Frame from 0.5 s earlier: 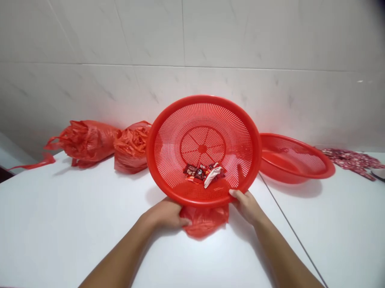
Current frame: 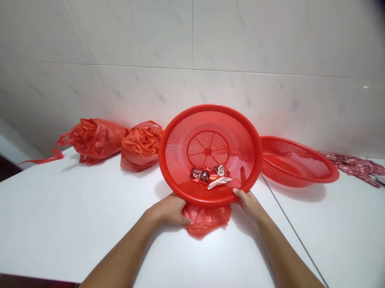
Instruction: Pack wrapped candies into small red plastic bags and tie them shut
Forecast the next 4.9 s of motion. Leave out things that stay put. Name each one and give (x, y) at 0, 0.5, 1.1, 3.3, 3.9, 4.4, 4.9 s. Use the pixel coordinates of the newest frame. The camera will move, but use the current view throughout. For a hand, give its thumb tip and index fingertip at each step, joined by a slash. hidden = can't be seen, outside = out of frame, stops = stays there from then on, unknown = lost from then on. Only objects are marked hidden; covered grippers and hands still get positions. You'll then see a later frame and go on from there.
red plastic colander: (211, 154) (222, 153) (207, 158) (352, 192) stops
small red plastic bag: (206, 219) (206, 206) (205, 202) (204, 196) (208, 187) (206, 179) (211, 182)
handful of wrapped candies: (210, 176) (224, 170) (208, 196) (209, 199) hidden hidden hidden
left hand: (188, 222)/(197, 201) (186, 211)/(197, 185) (190, 214)/(199, 184) (187, 189)/(187, 178) (161, 173)/(160, 159) (154, 173)/(154, 159) (156, 173)/(156, 160)
right hand: (232, 188)/(227, 191) (242, 184)/(241, 183) (239, 189)/(240, 175) (228, 188)/(233, 175) (247, 189)/(248, 190) (251, 151)/(249, 131) (254, 160)/(243, 150)

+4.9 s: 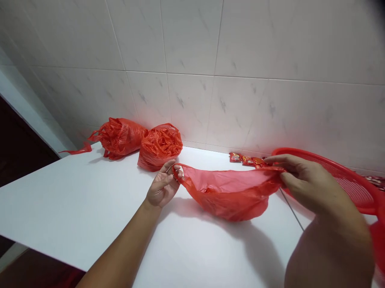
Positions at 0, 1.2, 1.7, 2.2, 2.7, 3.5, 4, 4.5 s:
small red plastic bag: (230, 193) (240, 194) (268, 203) (250, 221) (251, 211) (231, 207) (244, 195) (243, 201)
left hand: (174, 176)/(174, 163) (219, 142)/(214, 137) (234, 157)/(236, 141) (248, 183)/(253, 183) (236, 186)/(233, 188) (243, 162)/(240, 178) (235, 171)/(231, 178) (213, 190)/(210, 191)
right hand: (280, 175)/(267, 163) (301, 176)/(300, 184) (315, 166)/(302, 151) (227, 191)/(246, 199) (238, 159)/(232, 180) (243, 174)/(242, 177) (237, 172)/(229, 173) (247, 185)/(262, 195)

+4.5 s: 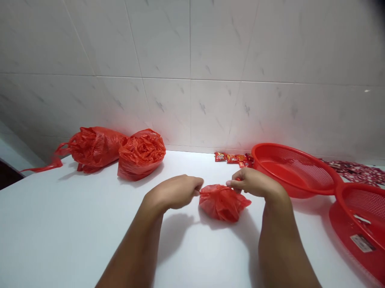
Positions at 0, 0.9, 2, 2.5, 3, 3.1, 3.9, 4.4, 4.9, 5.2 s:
small red plastic bag: (223, 202) (209, 234) hidden hidden hidden hidden hidden hidden hidden hidden
bundle of red plastic bags: (141, 154) (141, 154) (141, 154) (141, 154) (141, 154) (141, 154) (150, 161) stops
left hand: (193, 196)/(190, 197) (222, 187)/(220, 166) unknown
right hand: (226, 186)/(241, 194) (207, 182)/(218, 198) (221, 183)/(224, 188) (232, 181)/(231, 184) (228, 190)/(223, 185) (228, 192)/(223, 186) (180, 182)/(173, 175) (163, 172)/(163, 171) (167, 171)/(169, 167) (170, 165)/(170, 167)

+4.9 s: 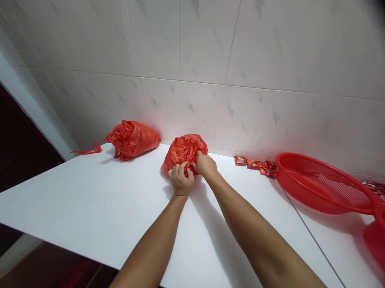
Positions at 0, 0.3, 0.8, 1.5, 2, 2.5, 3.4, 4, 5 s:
bundle of red plastic bags: (184, 155) (185, 155) (188, 156) (187, 149) (197, 162) (197, 156) (198, 147) stops
small red plastic bag: hidden hidden hidden hidden hidden (226, 207) (244, 233) (243, 210) (248, 194)
crumpled red plastic bag: hidden hidden hidden hidden hidden hidden hidden (221, 225) (172, 160)
left hand: (187, 169)/(187, 163) (194, 169)/(189, 161) (196, 174)/(188, 162) (188, 171)/(174, 160) (192, 168)/(180, 157) unknown
right hand: (195, 164)/(197, 161) (200, 159)/(199, 161) (201, 170)/(201, 172) (212, 140)/(209, 141) (202, 151)/(201, 155) (268, 162)/(269, 166) (262, 186)/(256, 183) (283, 190)/(277, 187) (284, 184)/(276, 187)

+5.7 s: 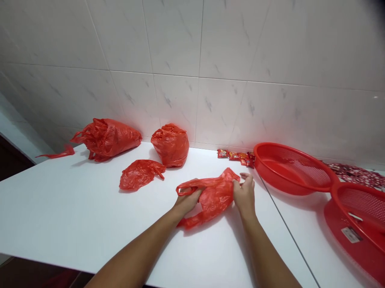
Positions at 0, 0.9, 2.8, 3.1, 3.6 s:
small red plastic bag: (212, 198) (206, 182) (222, 195) (208, 195) (215, 214)
left hand: (204, 186)/(203, 195) (193, 186)/(203, 182) (231, 226)/(235, 231) (200, 201)/(202, 199) (203, 224)/(212, 208)
right hand: (234, 179)/(238, 176) (218, 186)/(215, 189) (211, 196)/(208, 201) unknown

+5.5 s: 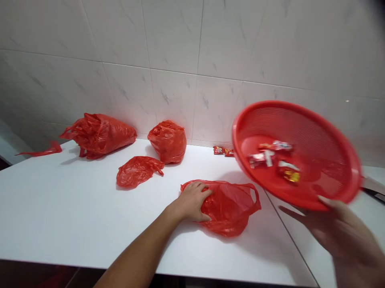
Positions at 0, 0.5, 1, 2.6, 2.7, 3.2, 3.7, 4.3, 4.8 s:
red plastic colander: (296, 155) (224, 142) (220, 143) (311, 144) (321, 174) (335, 212) (329, 210) (329, 210) hidden
small red plastic bag: (225, 207) (217, 204) (216, 205) (213, 192) (213, 192) (215, 189) (213, 189) (211, 181) (211, 178)
handful of wrapped candies: (276, 159) (218, 157) (212, 158) (209, 190) (209, 190) (209, 190) (209, 190) (207, 180) hidden
left hand: (209, 222)/(216, 194) (207, 221)/(208, 190) (205, 218)/(209, 186) (202, 205)/(201, 178) (203, 202)/(201, 180) (205, 196)/(203, 175) (187, 181)/(183, 172) (173, 160)/(172, 158) (173, 161)/(171, 157)
right hand: (299, 186)/(287, 179) (245, 164)/(237, 163) (245, 170)/(238, 168) (302, 183)/(291, 171) (308, 185)/(297, 179) (343, 195)/(314, 185) (249, 173)/(251, 175) (244, 157)/(246, 161) (234, 142)/(233, 139)

